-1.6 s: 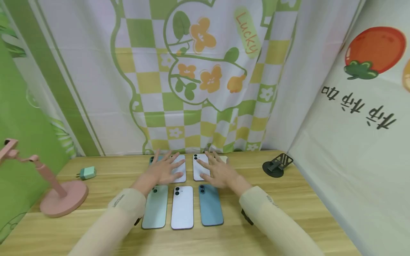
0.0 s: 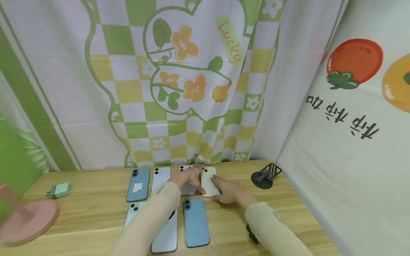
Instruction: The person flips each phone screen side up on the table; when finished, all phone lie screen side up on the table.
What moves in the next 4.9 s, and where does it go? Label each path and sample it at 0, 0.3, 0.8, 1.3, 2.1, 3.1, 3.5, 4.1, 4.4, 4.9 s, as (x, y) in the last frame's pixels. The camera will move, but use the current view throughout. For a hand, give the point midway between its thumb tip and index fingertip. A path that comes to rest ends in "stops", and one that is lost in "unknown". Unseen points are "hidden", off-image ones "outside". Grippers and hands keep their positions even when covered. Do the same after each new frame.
left hand: (207, 177) (207, 175) (210, 166) (206, 167) (207, 169) (216, 169) (218, 171) (219, 181) stops
right hand: (213, 186) (214, 185) (215, 184) (215, 183) (219, 168) (221, 168) (221, 170) (226, 175) stops

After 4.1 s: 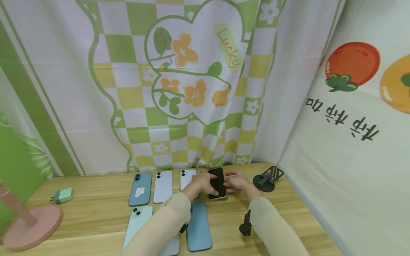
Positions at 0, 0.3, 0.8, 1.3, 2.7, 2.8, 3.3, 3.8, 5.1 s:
white phone: (188, 183) (188, 183) (188, 183) (188, 183) (188, 184) (189, 183) (190, 182) (190, 181) (194, 177)
left hand: (220, 184) (221, 185) (221, 185) (203, 175) (187, 170) (187, 169) (184, 170) (185, 170) (196, 172)
right hand: (227, 178) (229, 177) (227, 178) (212, 175) (192, 190) (192, 189) (193, 186) (193, 183) (201, 172)

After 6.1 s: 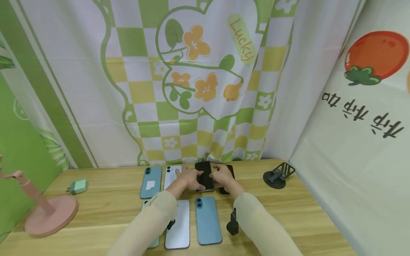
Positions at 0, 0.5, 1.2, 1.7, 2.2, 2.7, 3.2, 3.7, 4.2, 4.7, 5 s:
left hand: (207, 179) (207, 180) (180, 173) (177, 175) (174, 170) (171, 163) (170, 167) (171, 165) (174, 165) (179, 165) (181, 167)
right hand: (214, 169) (211, 168) (183, 182) (178, 188) stops

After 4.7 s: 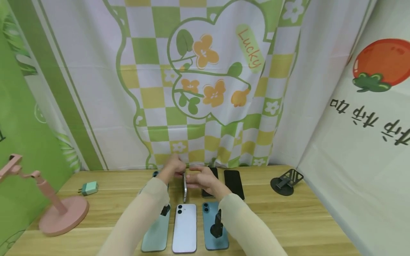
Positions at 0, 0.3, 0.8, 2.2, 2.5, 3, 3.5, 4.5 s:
left hand: (186, 169) (189, 171) (191, 180) (158, 173) (159, 175) (160, 174) (162, 170) (158, 172)
right hand: (191, 172) (191, 175) (198, 180) (172, 182) (162, 190) stops

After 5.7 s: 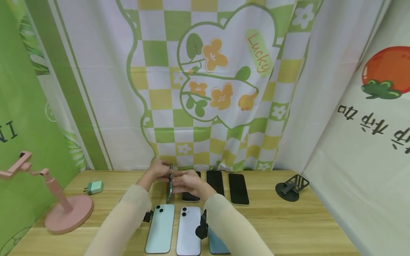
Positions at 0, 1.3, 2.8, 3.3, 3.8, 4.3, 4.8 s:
left hand: (175, 167) (174, 184) (219, 212) (218, 204) (216, 201) (214, 206) (213, 201)
right hand: (176, 177) (177, 181) (220, 238) (220, 236) unknown

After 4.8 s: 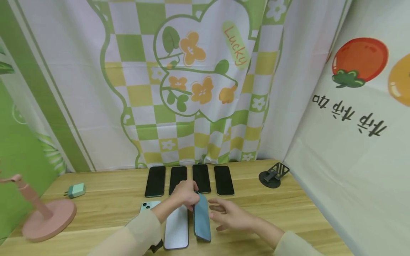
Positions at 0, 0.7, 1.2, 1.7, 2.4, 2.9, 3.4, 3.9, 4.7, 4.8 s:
plain blue phone: (202, 217) (205, 217) (209, 214) stops
left hand: (199, 195) (205, 193) (213, 193) (216, 216) (215, 218) (188, 210) (178, 209) (178, 201) stops
right hand: (211, 206) (211, 206) (218, 210) (222, 215) (219, 211) (197, 217) (176, 236) (177, 232) (180, 222) (182, 214)

